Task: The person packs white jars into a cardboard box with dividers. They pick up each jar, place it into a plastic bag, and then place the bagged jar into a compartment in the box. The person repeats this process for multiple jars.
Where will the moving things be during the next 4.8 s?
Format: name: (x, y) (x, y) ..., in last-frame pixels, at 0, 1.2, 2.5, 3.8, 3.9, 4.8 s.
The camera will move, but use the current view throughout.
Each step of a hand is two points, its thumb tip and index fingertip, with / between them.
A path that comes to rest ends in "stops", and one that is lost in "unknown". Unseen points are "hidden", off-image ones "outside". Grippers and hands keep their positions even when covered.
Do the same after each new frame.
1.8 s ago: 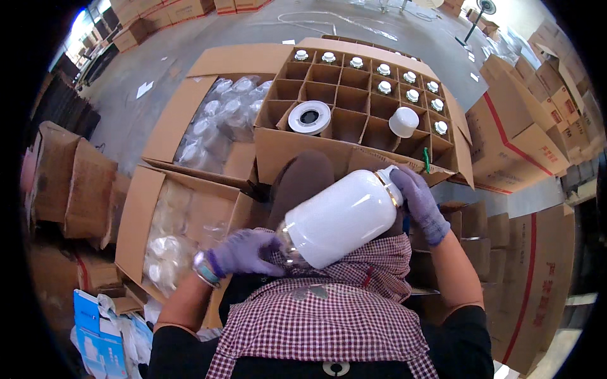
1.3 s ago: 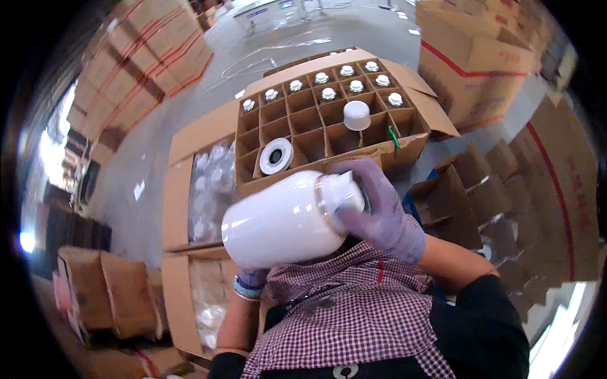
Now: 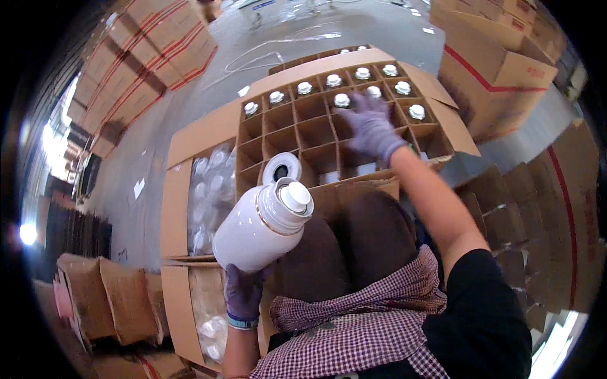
white thermos shell with handle: (258, 229) (272, 264) (336, 263) (332, 269) (336, 272) (330, 318)
silver glass liner with white stopper: (295, 197) hidden (332, 247) hidden hidden hidden
white round base with black center: (282, 171) (282, 171) (278, 186) (320, 225) (325, 231) (328, 323)
left hand: (227, 267)/(240, 244) (204, 280)/(211, 254) (284, 224)/(273, 197) (286, 252)/(315, 241) (297, 264)/(321, 246) (356, 279)/(365, 249)
right hand: (346, 130)/(342, 110) (367, 234)/(338, 237) (290, 210)/(282, 163) (349, 222)/(333, 223) (344, 217)/(331, 223) (347, 363)/(310, 366)

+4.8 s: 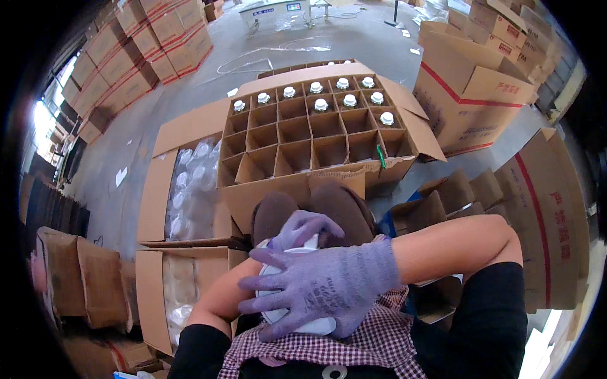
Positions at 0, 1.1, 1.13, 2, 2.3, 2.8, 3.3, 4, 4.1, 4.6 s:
white thermos shell with handle: (296, 284) (316, 231) (317, 232) (322, 276) (324, 280) (336, 257) (346, 244) (300, 221) stops
white round base with black center: (294, 289) (316, 192) (317, 192) (348, 269) (354, 272) (364, 229) (344, 212) (296, 185) stops
green-handled pronged wrench: (381, 156) (393, 160) (392, 163) (385, 257) (379, 262) (388, 201) (383, 178) (376, 151) stops
clear plastic bag: hidden hidden hidden hidden hidden hidden (179, 219) (186, 214) (179, 200) (222, 115)
left hand: (323, 253)/(333, 226) (300, 256)/(288, 217) (299, 253)/(287, 216) (300, 259)/(330, 239) (308, 258)/(339, 239) (352, 323)/(333, 258) (328, 312)/(338, 251) (177, 205)/(181, 210) (149, 196)/(165, 203) (150, 73)/(192, 40)
right hand: (311, 328)/(275, 325) (386, 147)/(392, 141) (386, 146)/(391, 142) (387, 285)/(375, 287) (386, 289)/(376, 293) (360, 203)/(370, 203) (433, 144)/(434, 135) (402, 143)/(403, 131) (377, 137)/(374, 122) (220, 182)/(221, 137)

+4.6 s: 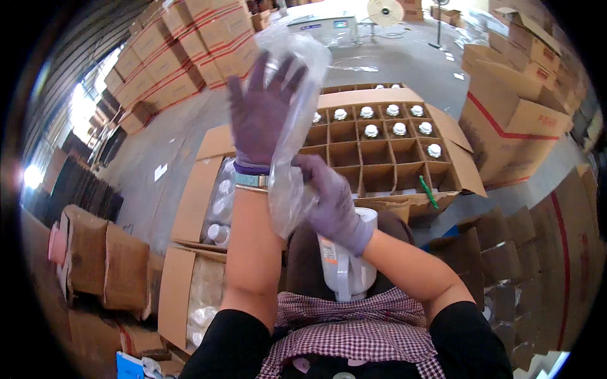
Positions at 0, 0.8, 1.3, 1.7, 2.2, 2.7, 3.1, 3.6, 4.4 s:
white thermos shell with handle: (347, 258) (347, 258) (340, 249) (409, 220) (494, 280) hidden hidden hidden hidden
white cup-shaped cap: hidden hidden hidden (417, 263) (505, 298) hidden hidden hidden hidden
white round base with black center: (362, 216) (362, 216) (343, 217) hidden hidden hidden hidden hidden hidden
clear plastic bag: (294, 133) (332, 161) (321, 220) (378, 199) (507, 283) hidden hidden hidden hidden
white thermos shell with handle: (223, 237) (223, 237) (223, 237) (223, 237) (223, 237) (223, 237) (223, 237) (223, 237) (240, 200)
white cup-shaped cap: (213, 232) (213, 232) (213, 232) (213, 232) (213, 232) (213, 232) (224, 209) (198, 192) (223, 208)
left hand: (227, 79)/(274, 54) (290, 176)/(299, 169) (333, 299)/(327, 283) (373, 252)/(378, 226) (331, 241)/(345, 222) (216, 218)/(210, 215) (226, 232)/(207, 230) (206, 206)/(186, 198) (226, 228)/(209, 217)
right hand: (287, 201)/(295, 158) (376, 174)/(376, 163) (372, 288)/(370, 278) (390, 280)/(443, 250) (504, 294)/(516, 298) (501, 249)/(505, 250) (507, 249)/(511, 250) (436, 210)/(438, 200) (434, 219)/(432, 206)

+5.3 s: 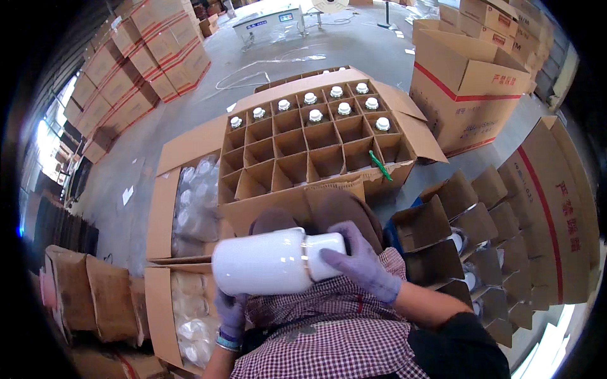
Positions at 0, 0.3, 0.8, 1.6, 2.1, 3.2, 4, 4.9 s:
white thermos shell with handle: (264, 263) (220, 216) (230, 209) (350, 229) (377, 227) (338, 230) (257, 259) (264, 236)
white cup-shaped cap: (327, 256) (350, 143) (334, 141) stops
white round base with black center: hidden hidden (200, 221) (280, 155) (296, 165) stops
silver glass liner with white stopper: (382, 124) (382, 124) (382, 124) (382, 124) (382, 124) (274, 257) (319, 255) (297, 220)
left hand: (237, 291)/(232, 274) (179, 247)/(197, 234) (195, 233)/(215, 220) (284, 162)/(271, 151) (363, 128)/(358, 105) (285, 273)/(280, 200) (281, 264)/(262, 233) (207, 262)/(239, 246)
right hand: (323, 257)/(330, 231) (341, 149)/(350, 125) (310, 228)/(290, 185) (390, 270)/(403, 228) (399, 278)/(414, 238) (391, 196)/(381, 177) (293, 274)/(289, 209) (275, 236)/(298, 190)

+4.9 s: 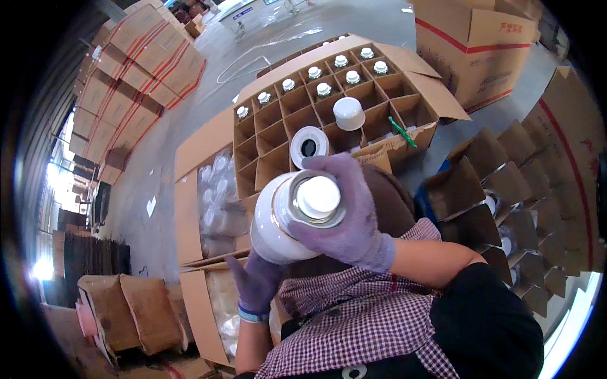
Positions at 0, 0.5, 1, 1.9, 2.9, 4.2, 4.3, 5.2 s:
white thermos shell with handle: (283, 223) (246, 210) (250, 222) (333, 228) (333, 228) (329, 223) (331, 223) (319, 221)
white cup-shaped cap: (349, 114) (333, 113) (330, 200) hidden hidden hidden hidden (344, 272)
white round base with black center: (309, 148) (309, 148) (309, 148) (308, 135) (280, 183) (313, 179) (316, 179) (305, 181)
silver glass liner with white stopper: (319, 197) (252, 176) (272, 185) (328, 211) hidden hidden hidden hidden
left hand: (234, 255)/(264, 232) (224, 244)/(232, 227) (224, 263)/(215, 248) (305, 196)/(292, 167) (239, 174)/(280, 148) (304, 208)/(307, 188) (304, 196)/(312, 183) (289, 190)/(283, 181)
right hand: (294, 223)/(312, 168) (339, 127)/(327, 96) (329, 162)/(316, 204) (321, 136)/(309, 121) (280, 181)/(260, 156) (333, 187)/(318, 168) (335, 184)/(321, 172) (333, 175)/(320, 155)

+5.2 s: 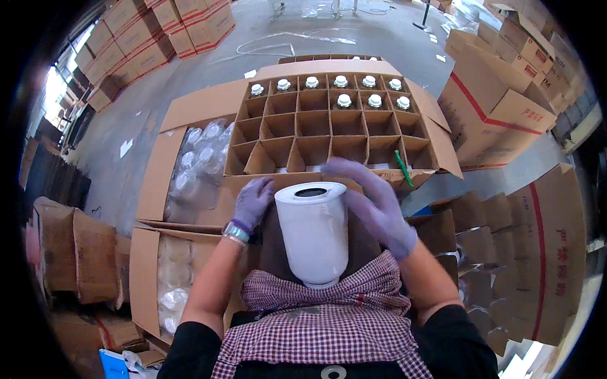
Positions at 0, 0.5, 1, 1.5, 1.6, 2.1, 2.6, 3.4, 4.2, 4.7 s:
green-handled pronged wrench: (404, 168) (404, 168) (406, 156) (400, 242) (397, 269) (415, 236) (402, 270) (436, 155) (392, 156) hidden
white thermos shell with handle: (314, 237) (313, 278) (333, 239) (326, 257) (328, 269) (353, 263) (332, 269) (348, 242) stops
white round base with black center: (311, 192) (318, 286) (340, 198) (335, 257) (353, 265) (387, 249) (366, 260) (345, 203) stops
clear plastic bag: hidden hidden hidden (189, 200) (189, 200) (189, 200) (189, 200) (189, 200) (221, 173) (196, 167)
left hand: (272, 188)/(268, 177) (297, 235)/(305, 216) (312, 255)/(304, 215) (307, 246)/(326, 232) (320, 252)/(344, 241) (345, 302)/(334, 257) (312, 278)/(334, 236) (287, 235)/(295, 219) (218, 151)/(220, 159) (170, 136)/(178, 133)
right hand: (344, 196)/(334, 171) (326, 324)/(275, 276) (399, 159)/(408, 151) (389, 249)/(377, 243) (394, 275)/(379, 279) (395, 229)/(396, 235) (393, 274)/(379, 272) (429, 160)/(436, 157) (396, 150)/(395, 134) (365, 163)/(362, 143)

